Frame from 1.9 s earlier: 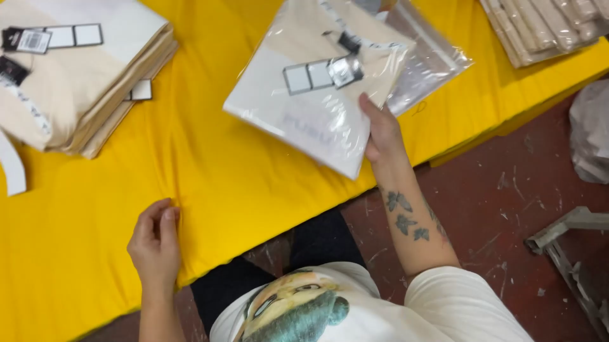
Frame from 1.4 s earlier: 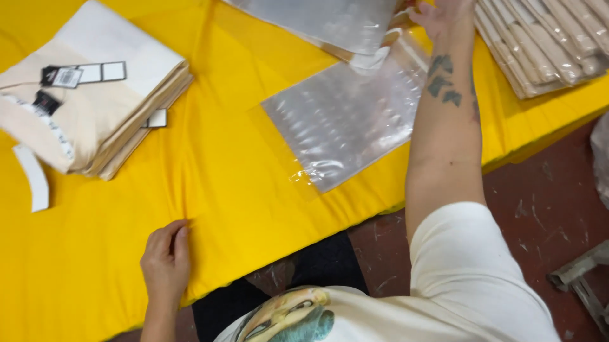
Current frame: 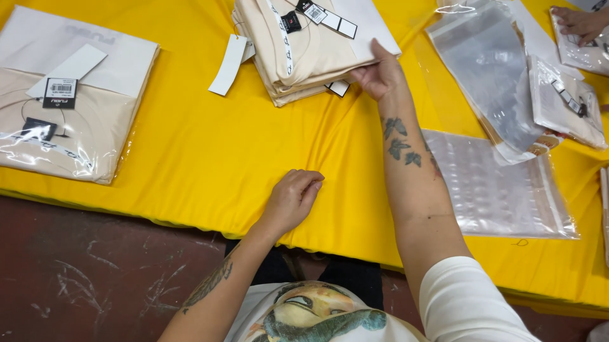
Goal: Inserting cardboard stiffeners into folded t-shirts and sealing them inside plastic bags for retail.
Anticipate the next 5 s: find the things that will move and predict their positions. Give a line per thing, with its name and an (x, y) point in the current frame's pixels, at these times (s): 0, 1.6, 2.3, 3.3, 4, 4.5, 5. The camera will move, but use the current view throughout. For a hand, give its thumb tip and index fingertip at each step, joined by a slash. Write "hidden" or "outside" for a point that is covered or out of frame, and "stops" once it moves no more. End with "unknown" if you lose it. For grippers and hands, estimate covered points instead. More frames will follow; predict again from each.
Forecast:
folded cream t-shirt with tags: (314, 33) (363, 169) (359, 169) (359, 172) (357, 172) stops
white paper sheet: (366, 21) (398, 135) (390, 136) (381, 137) stops
right hand: (372, 40)/(364, 43) (396, 178)/(410, 161) (397, 181)/(405, 163) (326, 243)/(340, 209) (328, 251)/(344, 211) stops

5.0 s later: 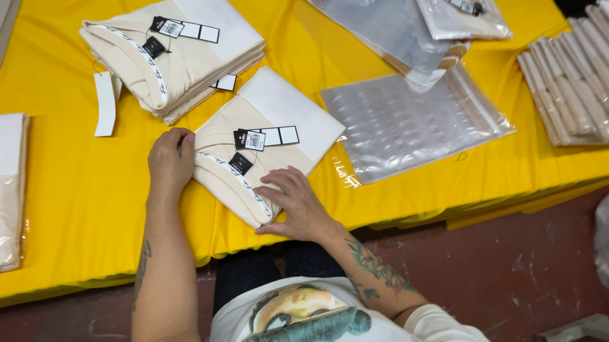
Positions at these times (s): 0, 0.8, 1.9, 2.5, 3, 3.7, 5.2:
folded cream t-shirt with tags: (265, 150) (263, 147) (263, 147) (263, 147) (257, 153) (252, 152) (249, 147)
left hand: (188, 134)/(189, 133) (187, 131)/(190, 131) (187, 130)/(189, 131) (194, 138)/(187, 136) (181, 155)/(174, 151) (181, 163)/(178, 157) (352, 165)/(357, 158)
right hand: (256, 235)/(256, 193) (327, 307)/(317, 267) (463, 41)/(456, 44) (346, 149)/(353, 144) (252, 218)/(255, 173) (271, 169)/(278, 175) (227, 143)/(228, 131)

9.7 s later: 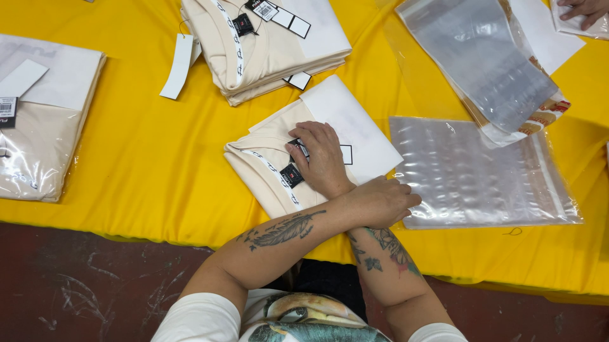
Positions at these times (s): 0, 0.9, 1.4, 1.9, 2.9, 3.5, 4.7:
clear plastic bag: (481, 174) (481, 174) (481, 174) (491, 181) (521, 211) (336, 231) (432, 234)
left hand: (408, 211)/(414, 203) (405, 197)/(415, 190) (203, 140)/(201, 132) (245, 154)/(236, 133) (346, 221)/(342, 186) (265, 202)/(260, 166) (369, 202)/(366, 165)
right hand: (288, 144)/(291, 134) (275, 162)/(286, 134) (249, 216)/(253, 169) (396, 181)/(416, 172) (420, 211)/(418, 212) (399, 196)/(426, 181) (344, 226)/(379, 182)

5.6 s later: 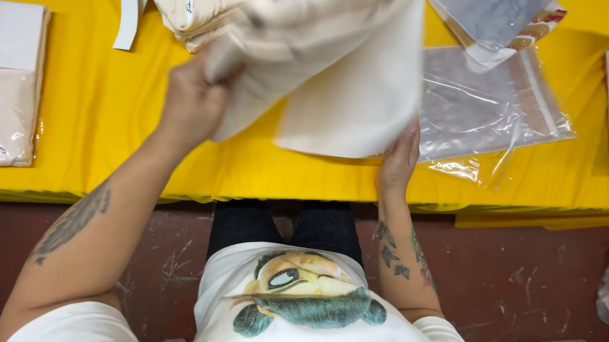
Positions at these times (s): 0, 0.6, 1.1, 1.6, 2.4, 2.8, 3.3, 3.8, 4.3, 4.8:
folded cream t-shirt with tags: (300, 52) (238, 96) (273, 113) (264, 115) (264, 115) (264, 115) (264, 115) (265, 114) (247, 105) (255, 107)
white paper sheet: (360, 100) (363, 129) (395, 135) (396, 130) (342, 159) (342, 159) (386, 130) (403, 132) (400, 124) (410, 126)
clear plastic bag: (471, 128) (467, 111) (467, 111) (467, 111) (477, 109) (456, 110) (568, 107) stops
left hand: (229, 75)/(237, 56) (190, 101)/(183, 90) (233, 135)/(255, 131) (178, 120)/(192, 90) (268, 152)/(272, 140) (322, 156)/(311, 124) (362, 59)/(361, 48) (285, 56)/(261, 36) (247, 42)/(228, 48) (365, 184)/(399, 147)
right hand: (415, 128)/(413, 106) (409, 121)/(407, 106) (430, 132)/(429, 122) (417, 104)/(418, 102) (369, 68)/(369, 64) (342, 68)/(343, 70) (390, 43)/(358, 33) (418, 43)/(392, 48) (453, 48)/(417, 46) (465, 51)/(431, 44)

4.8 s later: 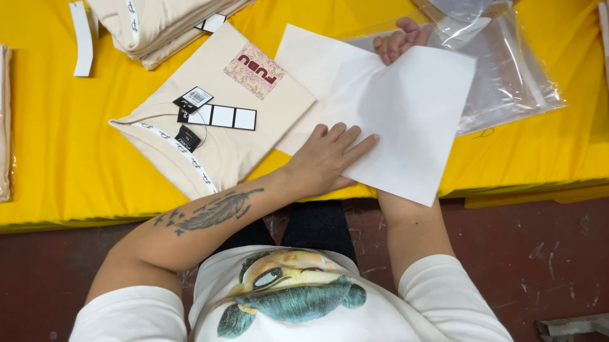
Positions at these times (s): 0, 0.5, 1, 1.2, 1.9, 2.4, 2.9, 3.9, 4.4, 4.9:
folded cream t-shirt with tags: (217, 114) (217, 114) (225, 115) (225, 112) (246, 103) (258, 105) (262, 115) (273, 126) (274, 125) (266, 133)
white paper sheet: (383, 112) (378, 151) (350, 80) (344, 74) (326, 17) (312, 21) (296, 49) (310, 86) (307, 85) (295, 98)
left hand: (346, 177)/(373, 136) (326, 151)/(334, 159) (217, 66)/(186, 52) (205, 66)/(190, 67) (211, 57)/(219, 43) (226, 65)/(233, 60) (233, 68)/(237, 67) (259, 101)/(249, 98) (257, 113)/(263, 112) (255, 57)/(245, 46)
right hand: (436, 25)/(399, 23) (358, 70)/(345, 64) (417, 16)/(422, 13) (414, 20)/(418, 21) (326, 57)/(327, 46) (340, 45)/(334, 42) (339, 62)/(328, 65) (323, 89)/(314, 87) (321, 103)/(325, 47) (306, 120)/(300, 77)

